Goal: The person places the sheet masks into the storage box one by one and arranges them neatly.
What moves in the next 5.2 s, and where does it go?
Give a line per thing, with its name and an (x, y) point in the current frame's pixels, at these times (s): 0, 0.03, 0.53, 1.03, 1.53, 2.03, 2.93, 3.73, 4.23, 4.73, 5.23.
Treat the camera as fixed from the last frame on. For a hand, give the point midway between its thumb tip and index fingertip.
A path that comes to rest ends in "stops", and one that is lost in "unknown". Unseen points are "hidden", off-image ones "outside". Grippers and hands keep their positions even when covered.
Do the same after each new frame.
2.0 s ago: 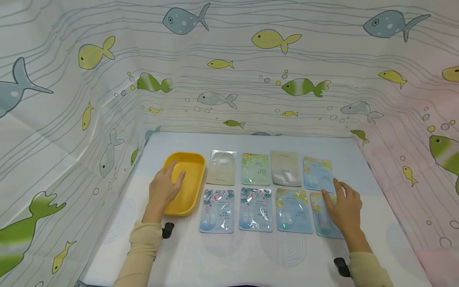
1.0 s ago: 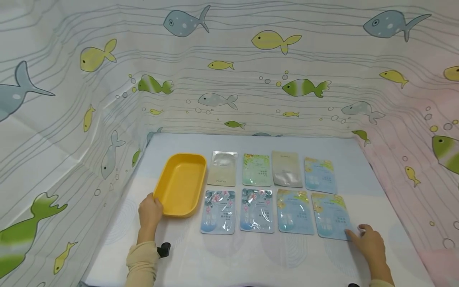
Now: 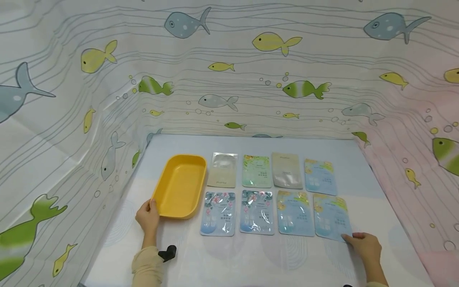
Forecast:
blue sheet mask packet with yellow flowers: (333, 217) (332, 217) (332, 217) (332, 216) (335, 210) (316, 188) (272, 173) (240, 173) (219, 176) (200, 180) (190, 183)
right hand: (348, 239) (348, 239) (350, 239) (348, 238) (352, 229) (331, 203) (285, 182) (252, 179) (231, 182) (211, 185) (198, 187)

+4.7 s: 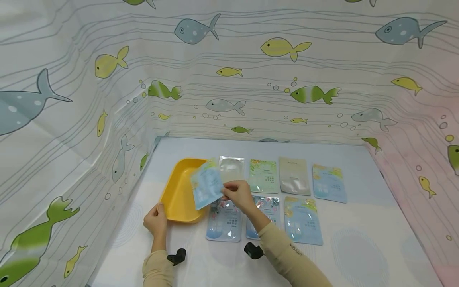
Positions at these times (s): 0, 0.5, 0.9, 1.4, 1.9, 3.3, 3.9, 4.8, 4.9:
blue sheet mask packet with yellow flowers: (207, 184) (198, 187) (196, 192) (190, 196) stops
right hand: (218, 189) (205, 191) (201, 195) (196, 202) (193, 208) (191, 208) (206, 200) (230, 202) (231, 202)

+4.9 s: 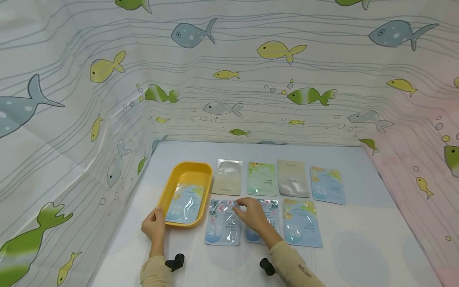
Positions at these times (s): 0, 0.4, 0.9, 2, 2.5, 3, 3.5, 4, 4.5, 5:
blue sheet mask packet with yellow flowers: (302, 222) (302, 222) (302, 222) (302, 222) (302, 222) (302, 222) (302, 222) (302, 222) (303, 218) (297, 208)
right hand: (230, 206) (239, 205) (251, 203) (289, 207) (307, 217) (315, 225) (314, 229) (315, 229) (317, 224) (311, 214)

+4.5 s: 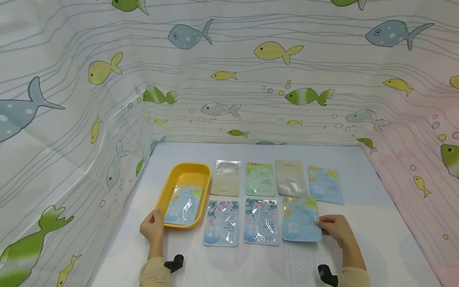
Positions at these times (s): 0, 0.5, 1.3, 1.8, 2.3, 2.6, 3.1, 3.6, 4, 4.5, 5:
blue sheet mask packet with yellow flowers: (301, 218) (295, 208) (270, 198) (253, 191) (233, 191) (219, 191) (206, 194) (191, 200) (187, 203) stops
right hand: (315, 224) (310, 214) (281, 199) (264, 194) (243, 193) (229, 192) (215, 194) (201, 200) (194, 206) (191, 208) (193, 209)

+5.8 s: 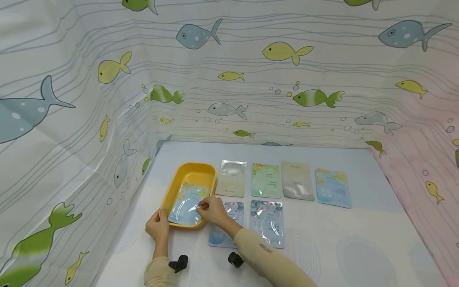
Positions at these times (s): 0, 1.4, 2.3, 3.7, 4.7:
right hand: (193, 210) (239, 213) (265, 218) (279, 225) (277, 216)

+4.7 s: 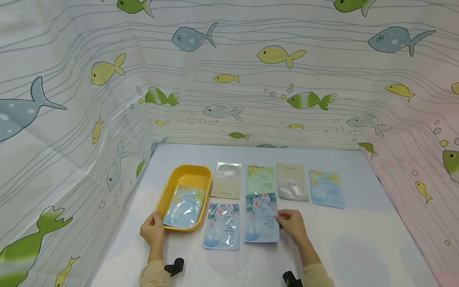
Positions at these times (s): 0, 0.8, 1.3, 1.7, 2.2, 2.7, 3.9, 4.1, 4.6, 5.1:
blue sheet mask packet with pink flowers: (262, 218) (241, 203) (225, 202) (217, 203) (207, 202) (199, 202) (186, 205) stops
right hand: (273, 218) (252, 202) (236, 200) (227, 200) (217, 199) (208, 199) (193, 204) (192, 206) (192, 206) (202, 202)

